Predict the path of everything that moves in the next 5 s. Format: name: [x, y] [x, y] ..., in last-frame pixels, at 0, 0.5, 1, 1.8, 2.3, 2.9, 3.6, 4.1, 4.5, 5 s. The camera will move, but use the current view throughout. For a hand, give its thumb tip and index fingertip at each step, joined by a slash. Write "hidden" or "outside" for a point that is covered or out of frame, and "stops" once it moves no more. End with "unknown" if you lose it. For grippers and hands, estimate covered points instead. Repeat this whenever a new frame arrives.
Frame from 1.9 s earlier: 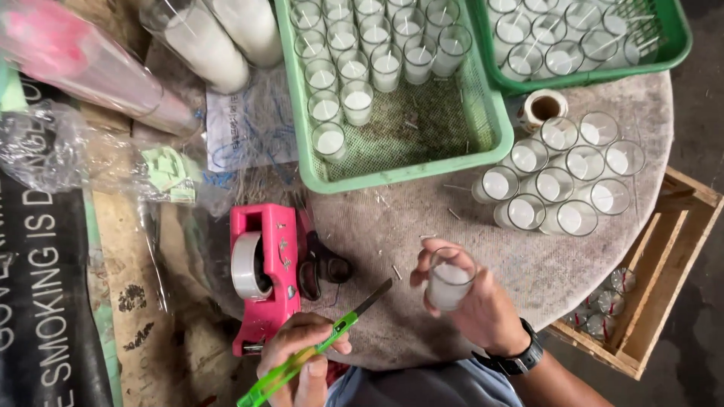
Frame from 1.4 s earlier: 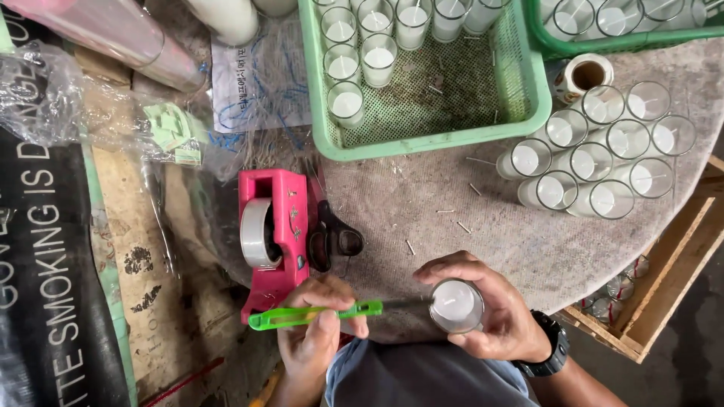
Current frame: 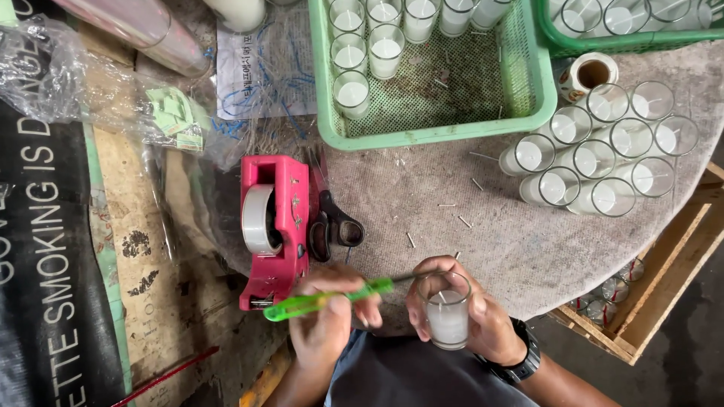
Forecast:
green utility knife: [345, 295] [351, 342] [373, 356] [355, 323] [348, 320] [353, 339] [353, 336] [363, 353] [362, 353] [326, 355]
small glass candle with white wax: [447, 312] [462, 293] [472, 292] [462, 303] [461, 304] [461, 309] [455, 316] [451, 324] [452, 326] [456, 312]
left hand: [337, 303]/[352, 289] [351, 354]/[372, 332] [379, 371]/[398, 344] [365, 326]/[376, 314] [357, 321]/[369, 312] [371, 339]/[380, 326] [374, 339]/[386, 325] [389, 342]/[386, 338] [389, 345]/[385, 341] [339, 360]/[360, 346]
right hand: [473, 300]/[419, 277] [430, 304]/[449, 263] [446, 285]/[452, 267] [440, 305]/[445, 271] [439, 304]/[443, 271] [443, 315]/[444, 277] [438, 322]/[438, 285] [436, 337]/[431, 293] [442, 347]/[437, 299] [461, 344]/[430, 294]

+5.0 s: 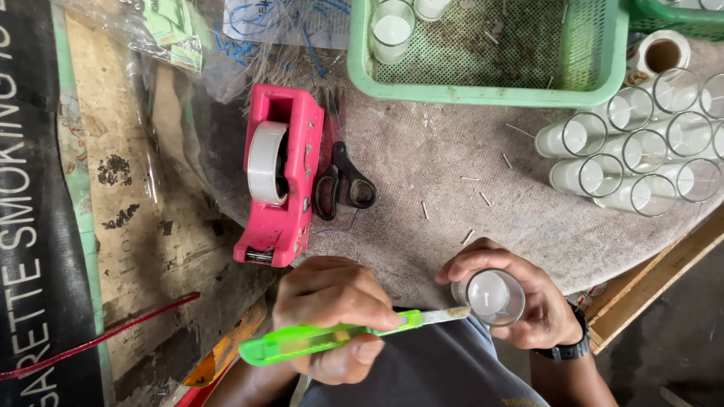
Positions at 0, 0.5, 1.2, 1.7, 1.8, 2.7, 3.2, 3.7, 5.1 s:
green utility knife: [356, 330] [348, 315] [394, 321] [386, 310] [385, 313] [381, 316] [381, 314] [379, 322] [364, 320]
small glass candle with white wax: [490, 295] [502, 292] [469, 304] [467, 310] [466, 312] [470, 319] [470, 317] [470, 317] [462, 317]
left hand: [378, 339]/[393, 322] [361, 329]/[376, 303] [424, 315]/[414, 316] [421, 305]/[411, 305] [420, 306]/[412, 305] [413, 314]/[405, 314] [411, 313]/[403, 315] [414, 326]/[406, 324] [399, 320]/[392, 313]
right hand: [493, 330]/[461, 271] [516, 330]/[472, 262] [492, 307]/[453, 280] [486, 310]/[447, 285] [486, 309]/[445, 286] [490, 306]/[461, 292] [490, 351]/[460, 292] [493, 335]/[456, 294] [479, 322]/[448, 299]

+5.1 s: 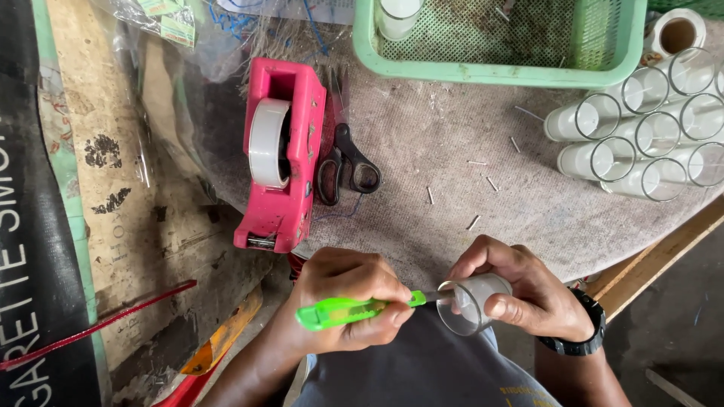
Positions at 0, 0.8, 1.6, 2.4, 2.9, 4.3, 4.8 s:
green utility knife: [373, 306] [382, 329] [383, 342] [390, 332] [393, 340] [380, 326] [353, 263]
small glass candle with white wax: [473, 303] [481, 310] [482, 323] [476, 322] [476, 319] [474, 312] [497, 265]
left hand: [410, 306]/[402, 299] [423, 332]/[405, 318] [425, 344]/[412, 333] [423, 330]/[412, 325] [426, 337]/[414, 334] [419, 330]/[409, 322] [362, 282]/[368, 262]
right hand: [493, 308]/[457, 285] [506, 317]/[463, 288] [512, 322]/[463, 303] [494, 309]/[456, 302] [495, 304]/[458, 299] [493, 301]/[458, 291] [482, 306]/[493, 236]

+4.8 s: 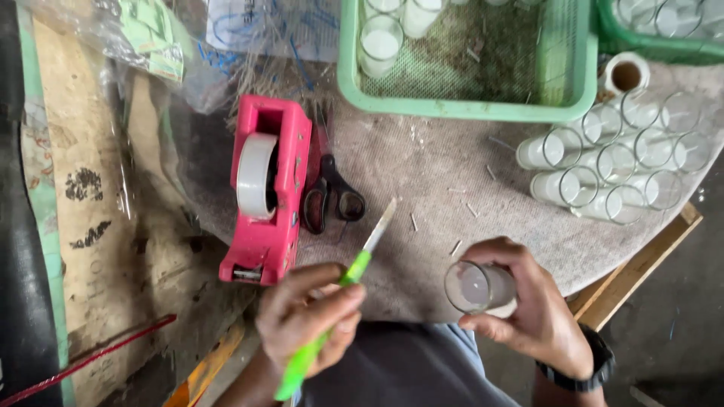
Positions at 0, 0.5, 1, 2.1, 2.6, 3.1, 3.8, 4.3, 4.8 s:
green utility knife: [342, 292] [369, 294] [373, 288] [381, 259] [371, 259] [381, 268] [396, 352] [399, 344] [395, 337]
small glass candle with white wax: [480, 288] [476, 282] [490, 310] [516, 150] stops
small glass candle with white wax: [422, 14] [422, 14] [422, 14] [422, 14] [425, 0] [496, 169] [470, 263] [466, 267] [464, 267]
left hand: [351, 310]/[356, 290] [381, 301]/[389, 281] [388, 292]/[393, 270] [381, 280]/[391, 258] [376, 281]/[382, 258] [384, 285]/[393, 264] [423, 365]/[412, 333] [424, 343]/[416, 324] [419, 335]/[413, 319]
right hand: [467, 330]/[474, 261] [462, 314]/[483, 251] [491, 317]/[494, 282] [519, 163]/[553, 137] [438, 41]/outside [558, 195]/[563, 189] [459, 278]/[496, 252] [455, 284]/[486, 257] [456, 284]/[483, 255]

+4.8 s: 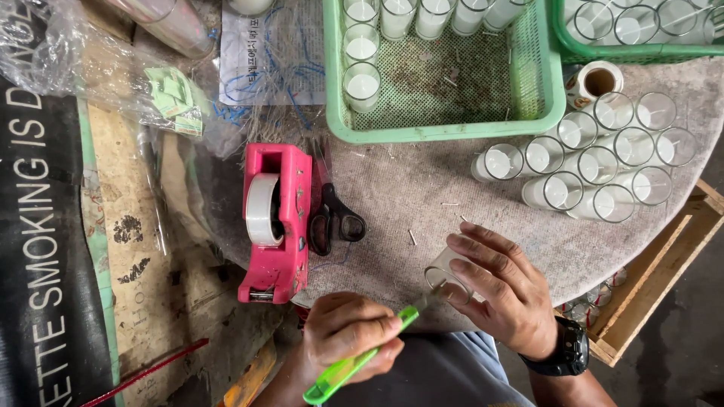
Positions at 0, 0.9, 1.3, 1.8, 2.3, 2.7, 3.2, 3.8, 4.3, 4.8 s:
green utility knife: [379, 339] [378, 339] [374, 329] [374, 326] [373, 323] [372, 334] [355, 337] [357, 349] [289, 334] [309, 327]
small glass candle with white wax: [450, 275] [450, 275] [449, 273] [449, 274] [446, 274] [443, 280] [454, 280] [488, 290] [474, 367] [472, 304]
left hand: [399, 337]/[394, 323] [401, 334]/[394, 323] [398, 330]/[390, 318] [397, 327]/[392, 314] [396, 321]/[394, 310] [393, 328]/[391, 316] [377, 344]/[378, 321] [364, 365]/[372, 338] [290, 352]/[293, 319] [311, 343]/[311, 311]
right hand: [439, 291]/[454, 262] [439, 291]/[453, 263] [436, 291]/[452, 262] [436, 292]/[448, 261] [429, 294]/[439, 263] [429, 299]/[435, 266] [456, 312]/[446, 252] [520, 287]/[457, 270] [471, 401]/[477, 349] [458, 342]/[476, 272]

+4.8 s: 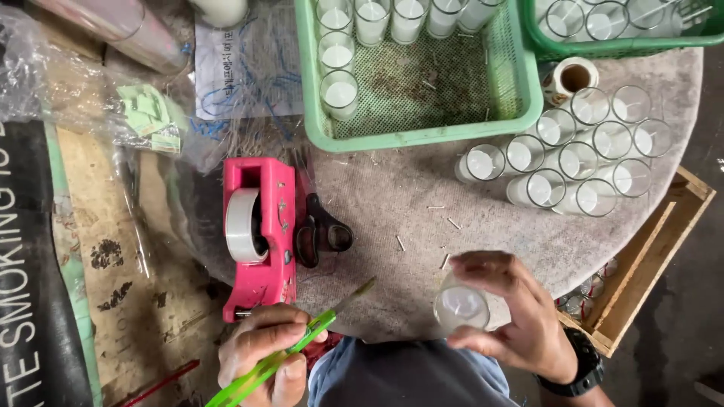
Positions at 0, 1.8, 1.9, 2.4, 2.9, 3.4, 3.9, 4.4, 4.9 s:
green utility knife: [294, 345] hidden hidden hidden [333, 357] [369, 397] outside outside outside
small glass candle with white wax: [462, 309] hidden [500, 193] stops
small glass candle with white wax: [339, 94] [420, 196] [438, 241] [479, 255] [476, 277] [459, 297] [453, 324] [450, 312] [456, 304]
right hand: [448, 350]/[462, 277] [451, 211]/[424, 139] [475, 246]/[422, 193] [485, 281]/[492, 200] [450, 310]/[472, 244] [456, 335]/[464, 264] [461, 360]/[452, 312] [454, 351]/[457, 310] [438, 331]/[468, 324]

